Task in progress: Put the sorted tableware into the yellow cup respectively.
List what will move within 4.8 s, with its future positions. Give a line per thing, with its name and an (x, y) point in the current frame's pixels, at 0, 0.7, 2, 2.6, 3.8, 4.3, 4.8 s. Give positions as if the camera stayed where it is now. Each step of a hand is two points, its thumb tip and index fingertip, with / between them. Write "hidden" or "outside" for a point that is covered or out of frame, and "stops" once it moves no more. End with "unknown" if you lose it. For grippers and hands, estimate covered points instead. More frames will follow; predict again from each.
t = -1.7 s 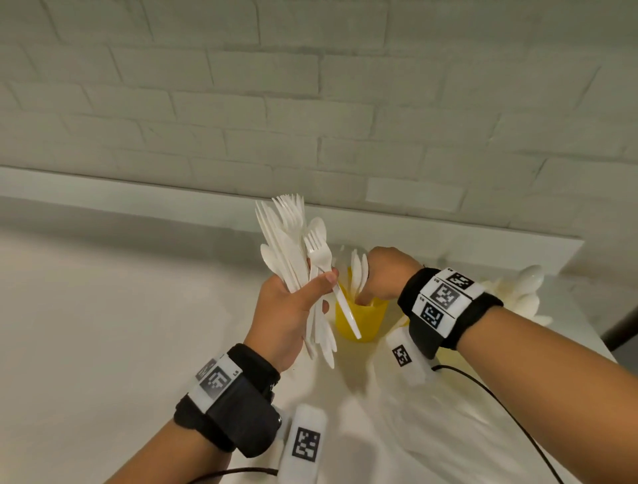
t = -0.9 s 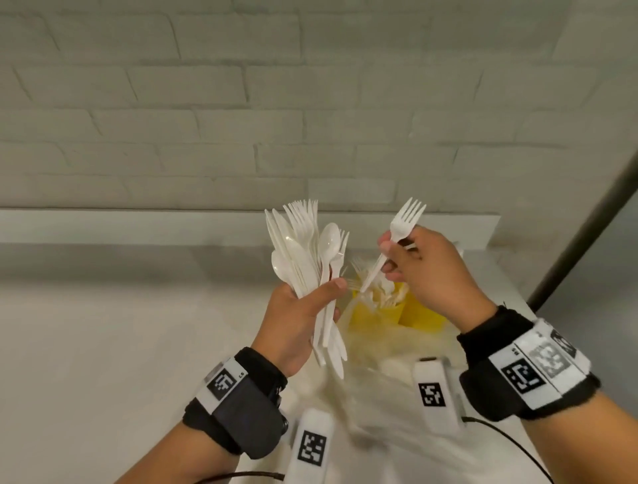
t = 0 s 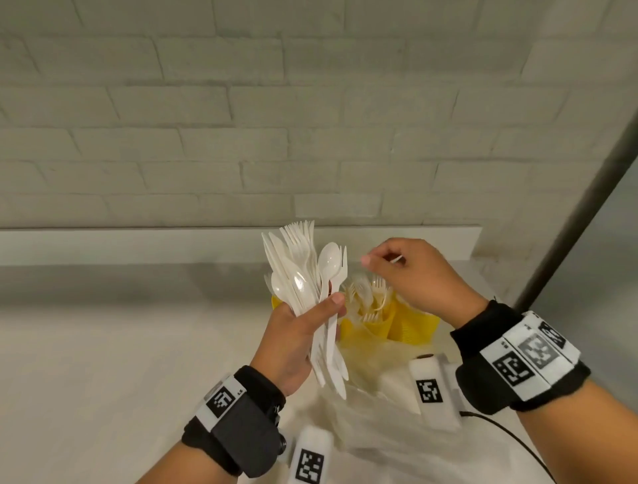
bunch of white plastic cutlery, mostly knives: (304, 292) (291, 299) (363, 297) (354, 302) (303, 310) (305, 299) (325, 294)
white plastic spoon: (327, 277) (308, 282) (434, 281) hidden hidden hidden hidden
bunch of white plastic forks: (302, 250) (290, 260) (372, 261) (384, 264) (383, 274) (371, 288) hidden
white plastic spoon: (280, 291) (271, 299) (343, 293) (334, 293) (284, 303) (285, 295) (308, 288)
left hand: (341, 297)/(342, 283) (332, 303)/(325, 295) (395, 299)/(397, 302) (392, 304)/(393, 293) (340, 310)/(335, 303) (343, 300)/(330, 303) (357, 281)/(347, 303)
right hand: (360, 258)/(364, 261) (374, 263)/(373, 270) (422, 288)/(425, 285) (370, 274)/(365, 292) (372, 282)/(383, 282) (368, 310)/(385, 289) (372, 265)/(397, 305)

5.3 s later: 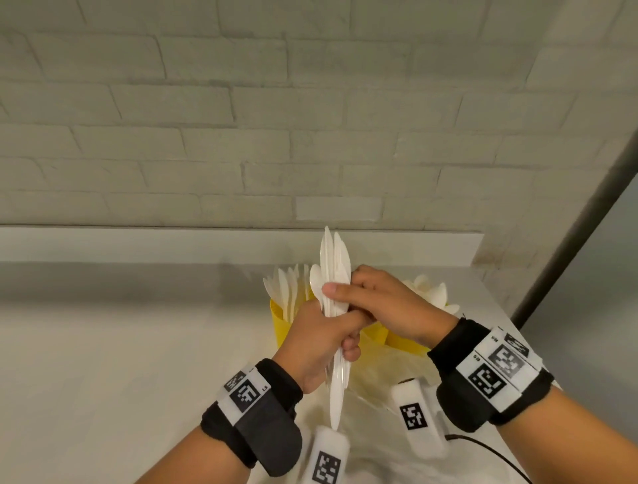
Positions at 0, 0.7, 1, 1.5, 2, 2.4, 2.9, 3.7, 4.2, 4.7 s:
bunch of white plastic cutlery, mostly knives: (336, 299) (340, 308) (349, 306) (355, 306) (357, 303) (357, 303) (343, 292) (357, 292) (368, 260) (348, 259)
white plastic spoon: (318, 286) (320, 300) (330, 299) (322, 300) (319, 298) (332, 302) (317, 300) (332, 301) (328, 335) (337, 334)
left hand: (369, 321)/(367, 316) (361, 315)/(367, 316) (359, 293)/(371, 305) (347, 289)/(380, 309) (343, 286)/(376, 303) (359, 292)/(372, 310) (345, 288)/(366, 314) (361, 298)/(376, 316) (332, 295)/(363, 312) (342, 299)/(368, 300)
right hand: (326, 284)/(336, 311) (332, 294)/(337, 316) (339, 280)/(333, 295) (342, 272)/(342, 291) (349, 268)/(340, 282) (343, 264)/(343, 287) (335, 270)/(339, 303) (338, 275)/(339, 302) (346, 254)/(343, 283) (329, 271)/(346, 279)

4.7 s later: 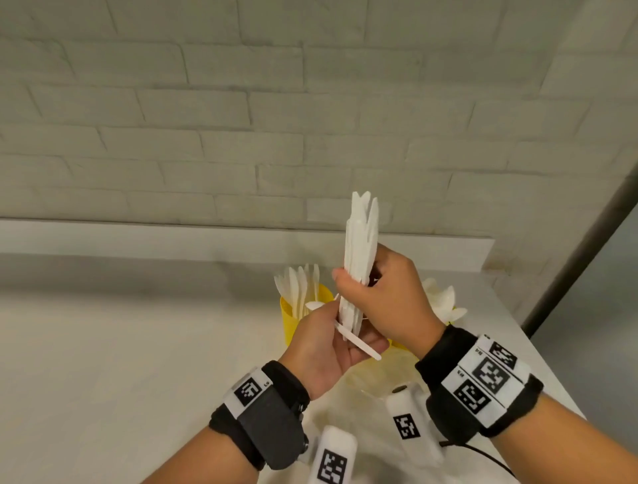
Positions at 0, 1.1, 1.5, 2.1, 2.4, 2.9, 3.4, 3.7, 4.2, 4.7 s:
bunch of white plastic cutlery, mostly knives: (358, 259) (333, 237) (305, 275) (294, 285) (292, 288) hidden hidden hidden hidden hidden
white plastic spoon: (345, 332) (280, 332) (240, 308) (243, 297) (243, 298) (269, 295) hidden hidden hidden hidden
left hand: (351, 298)/(376, 300) (288, 291)/(313, 311) (256, 287)/(271, 296) (262, 289)/(262, 271) (262, 294)/(261, 277) (274, 295)/(281, 282) unknown
right hand: (338, 270)/(355, 279) (304, 257)/(313, 261) (291, 289)/(304, 291) (282, 318)/(298, 302) (286, 320)/(301, 307) (295, 299)/(312, 288) unknown

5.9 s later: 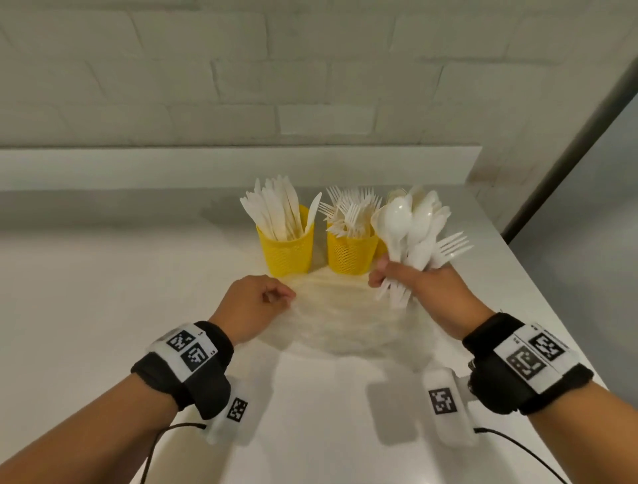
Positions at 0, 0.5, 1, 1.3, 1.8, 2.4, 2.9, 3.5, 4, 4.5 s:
clear plastic bag: (344, 314) (355, 330) stops
bunch of mixed white plastic cutlery: (412, 245) (393, 243) (384, 260) (389, 257) (379, 257) (380, 263) (401, 265) (485, 268) (474, 270) (469, 254)
small bunch of white plastic spoons: hidden hidden hidden (341, 255) (349, 253) (347, 254) (335, 245) (414, 186) (426, 200) hidden
white plastic fork: (447, 251) (428, 220) (415, 245) (428, 247) (411, 250) (399, 254) (426, 260) (536, 261) (528, 261) (521, 244)
left hand: (288, 298)/(296, 297) (320, 260)/(322, 255) (374, 244)/(368, 277) (351, 245)/(368, 264) (376, 246)/(366, 275) (365, 248)/(361, 269) (343, 233)/(347, 244) (424, 198)/(413, 188) (422, 216)/(410, 204) (443, 198)/(433, 181)
right hand: (382, 266)/(378, 266) (361, 250)/(367, 253) (357, 268)/(354, 272) (370, 253)/(348, 257) (357, 262)/(340, 257) (357, 263)/(346, 281) (371, 266)/(356, 263) (469, 251)/(443, 253) (465, 256)/(440, 259) (458, 238)/(428, 249)

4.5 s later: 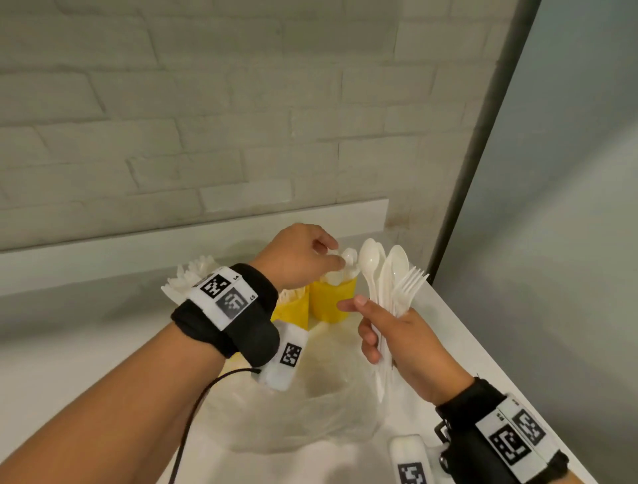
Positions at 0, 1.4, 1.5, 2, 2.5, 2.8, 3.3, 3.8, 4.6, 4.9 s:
bunch of mixed white plastic cutlery: (389, 297) (369, 319) (378, 320) (380, 304) (370, 300) (339, 296) (304, 308) (277, 306) (290, 301) (293, 297)
few white plastic spoons: hidden (329, 268) (322, 243) (341, 247) hidden hidden hidden hidden hidden hidden
white plastic knife: hidden hidden hidden hidden hidden hidden (267, 312) (243, 311) (207, 278) (230, 283)
white plastic fork: (407, 291) (378, 309) (386, 309) (388, 295) (383, 288) (358, 292) (309, 297) (283, 302) (296, 290) (301, 285)
white plastic spoon: hidden hidden hidden hidden hidden hidden (253, 279) (249, 286) (266, 287) (267, 284)
left hand: (345, 259)/(337, 244) (340, 265)/(339, 261) (328, 233)/(321, 229) (350, 258)/(336, 241) (342, 253)/(342, 233) (342, 296)/(333, 310) (266, 295)/(279, 297) (254, 300)/(271, 309) (214, 288)/(208, 293) (233, 299)/(226, 291)
right hand: (358, 295)/(338, 308) (341, 313)/(323, 335) (348, 313)/(331, 339) (349, 298)/(368, 331) (356, 313)/(346, 311) (329, 304)/(310, 309) (273, 304)/(262, 321) (258, 305)/(241, 311) (279, 313)/(275, 309) (291, 316)/(285, 306)

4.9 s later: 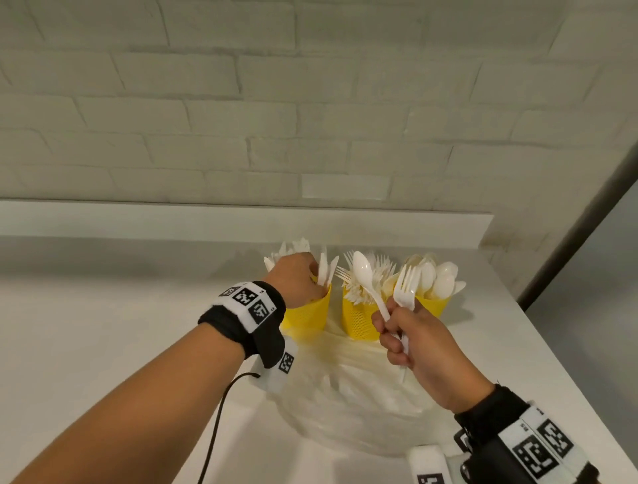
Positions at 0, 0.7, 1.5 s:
white plastic fork: (405, 291) (392, 294) (379, 255)
white plastic spoon: (369, 282) (387, 270) (453, 237)
left hand: (323, 288)/(317, 278) (414, 307)/(408, 316) (387, 259)/(381, 254)
right hand: (387, 320)/(386, 309) (393, 331)/(376, 321) (432, 264)/(457, 226)

